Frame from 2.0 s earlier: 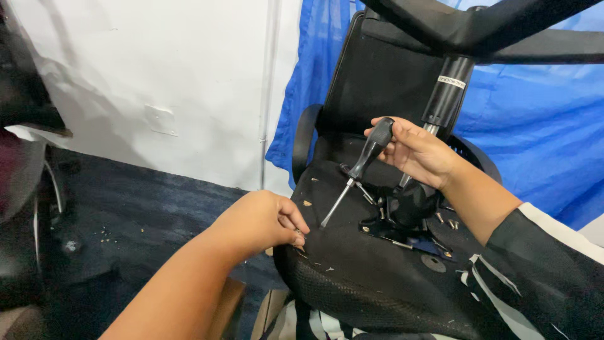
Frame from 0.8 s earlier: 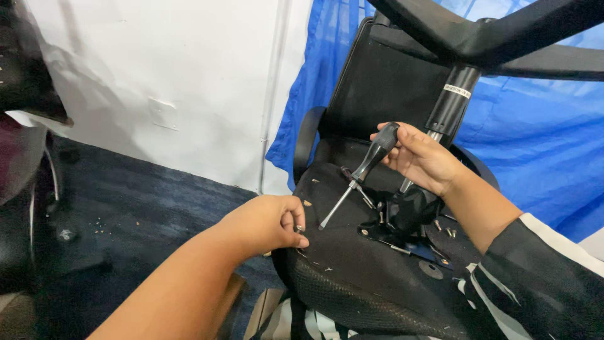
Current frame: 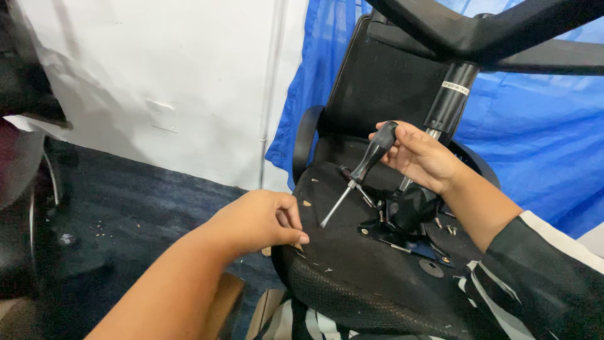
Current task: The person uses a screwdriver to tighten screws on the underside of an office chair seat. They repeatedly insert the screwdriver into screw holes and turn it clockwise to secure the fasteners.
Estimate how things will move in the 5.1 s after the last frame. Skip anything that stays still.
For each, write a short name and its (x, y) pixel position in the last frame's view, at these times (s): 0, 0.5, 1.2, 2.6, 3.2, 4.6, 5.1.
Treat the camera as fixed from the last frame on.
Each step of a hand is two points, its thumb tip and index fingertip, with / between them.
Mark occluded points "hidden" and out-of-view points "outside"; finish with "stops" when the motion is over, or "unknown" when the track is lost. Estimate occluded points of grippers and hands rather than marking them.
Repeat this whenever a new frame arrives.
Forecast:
black-handled screwdriver: (360, 174) (359, 175) (358, 174) (352, 165) (350, 171) (347, 169) (330, 157)
left hand: (302, 241)/(293, 235) (295, 233)/(302, 231) (297, 232)/(305, 232) (302, 230)/(300, 228) (302, 231)/(296, 226) (302, 232)/(301, 224) (300, 234)/(297, 229)
right hand: (401, 125)/(379, 129) (401, 125)/(379, 129) (401, 125)/(380, 128) (407, 122)/(381, 123) (401, 128)/(377, 128) (396, 121)/(374, 124) (358, 96)/(355, 74)

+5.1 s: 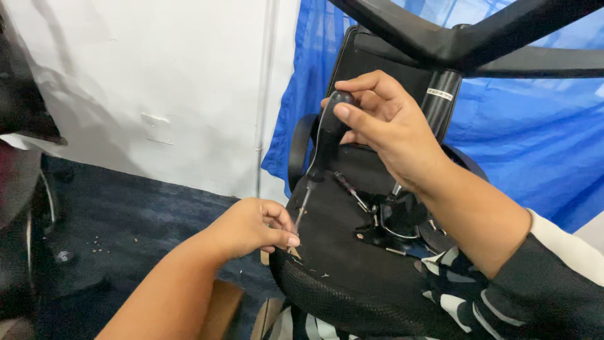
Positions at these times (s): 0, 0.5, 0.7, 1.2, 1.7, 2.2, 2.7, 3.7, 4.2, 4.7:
right hand: (342, 109)/(339, 88) (327, 112)/(327, 87) (336, 110)/(325, 91) (337, 102)/(340, 90) (335, 113)/(338, 93) (327, 129)/(326, 101) (327, 129)/(336, 97) (325, 121)/(319, 85) (328, 121)/(325, 88) (353, 111)/(354, 82)

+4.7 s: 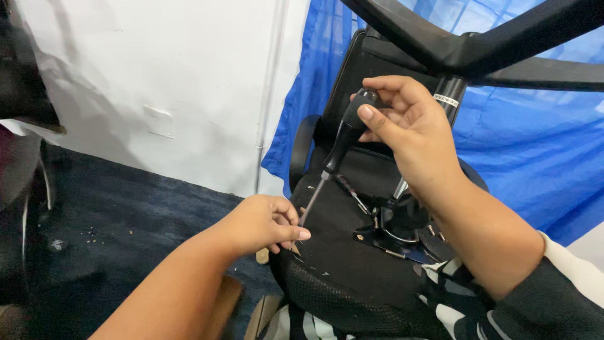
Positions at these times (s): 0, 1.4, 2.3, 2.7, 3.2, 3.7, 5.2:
black-handled screwdriver: (331, 164) (338, 159) (339, 167) (341, 171) (342, 173) (342, 174) (333, 167)
left hand: (306, 236)/(295, 233) (296, 228)/(296, 230) (300, 231)/(294, 233) (301, 232)/(294, 232) stops
right hand: (364, 111)/(366, 82) (363, 118)/(381, 88) (359, 132)/(377, 106) (431, 148)/(392, 104) (414, 169)/(396, 105) (381, 178)/(401, 111) (354, 135)/(373, 94)

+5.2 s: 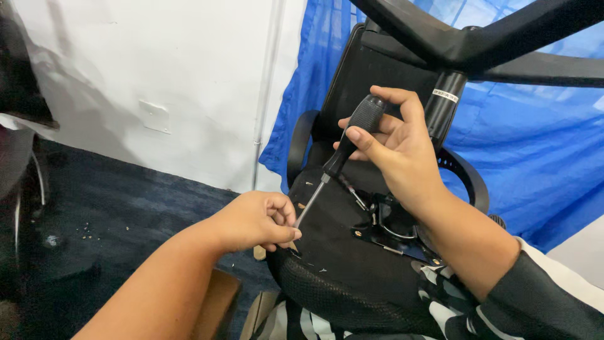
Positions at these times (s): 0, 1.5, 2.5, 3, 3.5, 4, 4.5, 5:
black-handled screwdriver: (333, 165) (323, 163) (320, 162) (325, 163) (330, 164) (330, 165) (322, 161) (325, 166)
left hand: (300, 235)/(291, 230) (301, 233)/(302, 233) (299, 238)/(299, 233) (302, 236)/(296, 232) (298, 232)/(301, 234) (300, 237)/(310, 231) stops
right hand: (354, 133)/(374, 92) (349, 96)/(359, 87) (353, 105)/(342, 82) (356, 104)/(353, 86) (358, 90)/(362, 85) (366, 92)/(367, 93) (372, 102)/(360, 89) (359, 97)/(359, 92)

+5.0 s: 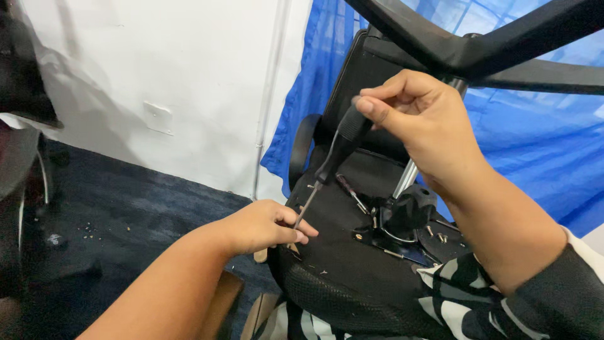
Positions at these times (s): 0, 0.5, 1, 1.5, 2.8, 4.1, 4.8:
black-handled screwdriver: (328, 168) (328, 167) (323, 165) (329, 168) (321, 167) (368, 187) (369, 188)
left hand: (300, 241)/(311, 237) (307, 232)/(305, 245) (305, 233)/(312, 241) (302, 238)/(309, 240) (297, 237)/(300, 229) (293, 244)/(301, 229) (290, 241)/(313, 220)
right hand: (363, 102)/(362, 96) (357, 102)/(360, 92) (366, 111)/(357, 94) (358, 106)/(359, 89) (368, 107)/(363, 94) (404, 140)/(398, 159) (402, 141)/(394, 158)

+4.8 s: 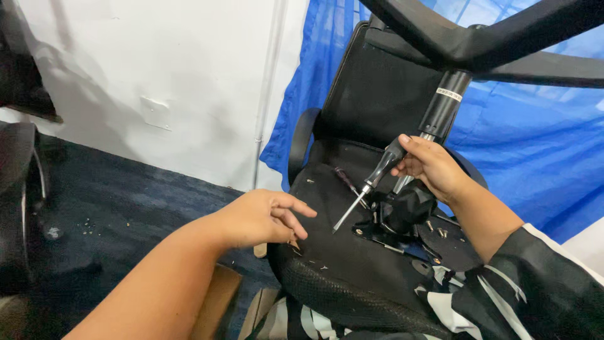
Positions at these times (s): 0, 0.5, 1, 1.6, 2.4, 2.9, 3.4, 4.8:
left hand: (290, 238)/(314, 217) (297, 240)/(305, 216) (289, 237)/(310, 225) (300, 244)/(300, 229) (290, 242)/(295, 237) (299, 251)/(289, 242) (298, 248)/(309, 241) (294, 248)/(307, 240)

